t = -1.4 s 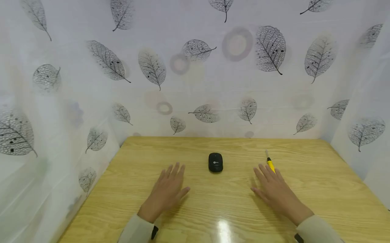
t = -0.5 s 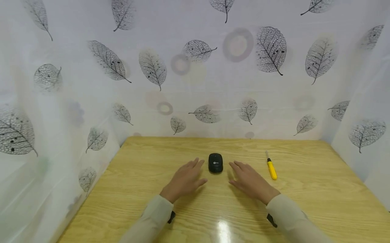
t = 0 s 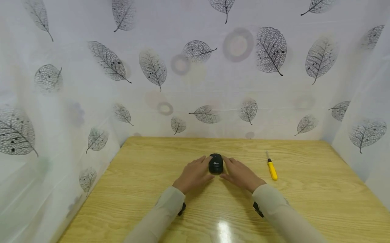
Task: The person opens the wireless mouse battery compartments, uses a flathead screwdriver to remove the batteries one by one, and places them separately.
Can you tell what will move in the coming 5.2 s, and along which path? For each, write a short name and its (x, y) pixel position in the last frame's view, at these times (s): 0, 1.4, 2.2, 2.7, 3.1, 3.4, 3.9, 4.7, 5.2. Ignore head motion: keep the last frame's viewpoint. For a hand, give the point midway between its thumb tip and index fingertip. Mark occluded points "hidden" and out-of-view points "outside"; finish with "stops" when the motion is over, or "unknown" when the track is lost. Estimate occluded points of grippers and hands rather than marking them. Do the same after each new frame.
left hand: (213, 167) (215, 168) (217, 170) (217, 170) (217, 170) (218, 171) (218, 168) (217, 165) (218, 159)

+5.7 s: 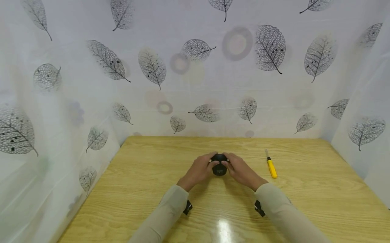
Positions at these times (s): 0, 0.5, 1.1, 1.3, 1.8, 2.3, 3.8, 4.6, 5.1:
left hand: (218, 157) (219, 156) (217, 157) (217, 157) (217, 157) (216, 156) (215, 157) (214, 164) (214, 165)

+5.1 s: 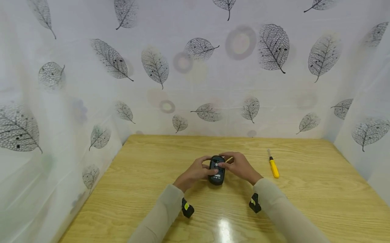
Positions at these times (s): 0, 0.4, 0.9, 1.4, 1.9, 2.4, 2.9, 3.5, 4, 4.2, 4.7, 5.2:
black battery cover: hidden (222, 157) (221, 156) (225, 152) (229, 158) (231, 161) stops
right hand: (218, 161) (220, 160) (221, 157) (225, 152) (229, 157) (230, 160) (231, 159) (232, 159) (233, 160) (236, 158) (245, 154) (259, 157)

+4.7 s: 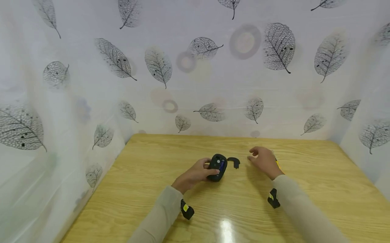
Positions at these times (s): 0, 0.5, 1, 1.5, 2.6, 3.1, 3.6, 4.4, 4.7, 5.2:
yellow-handled screwdriver: (278, 164) (277, 165) (277, 166) (277, 166) (275, 165) (271, 162) (268, 160) (259, 156) (256, 156) (250, 154)
left hand: (218, 167) (217, 167) (216, 167) (215, 167) (215, 165) (213, 163) (212, 163) stops
right hand: (249, 155) (262, 158) (274, 163) (278, 171) (279, 172) (277, 167) (273, 164) (263, 156) (260, 155) (255, 154)

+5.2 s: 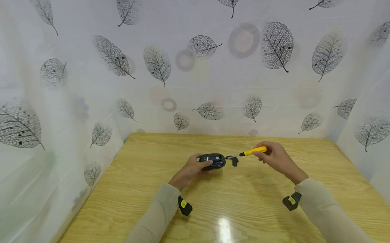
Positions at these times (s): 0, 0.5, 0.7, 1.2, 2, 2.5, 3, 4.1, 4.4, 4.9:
yellow-handled screwdriver: (249, 153) (242, 155) (241, 156) (239, 157) (243, 162) (244, 164) stops
right hand: (253, 152) (247, 154) (246, 155) (242, 156) (248, 163) (249, 166) (248, 168) stops

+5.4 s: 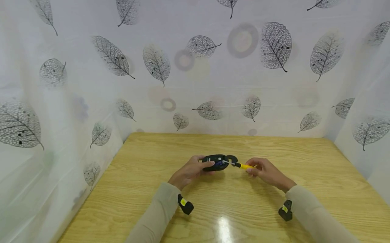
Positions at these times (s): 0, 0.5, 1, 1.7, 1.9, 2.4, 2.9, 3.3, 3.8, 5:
yellow-handled screwdriver: (243, 166) (248, 162) (258, 159) (269, 160) (271, 160) (275, 163) stops
right hand: (246, 169) (251, 164) (262, 162) (274, 166) (276, 167) (279, 171) (280, 174) (279, 175) (279, 171) (240, 167)

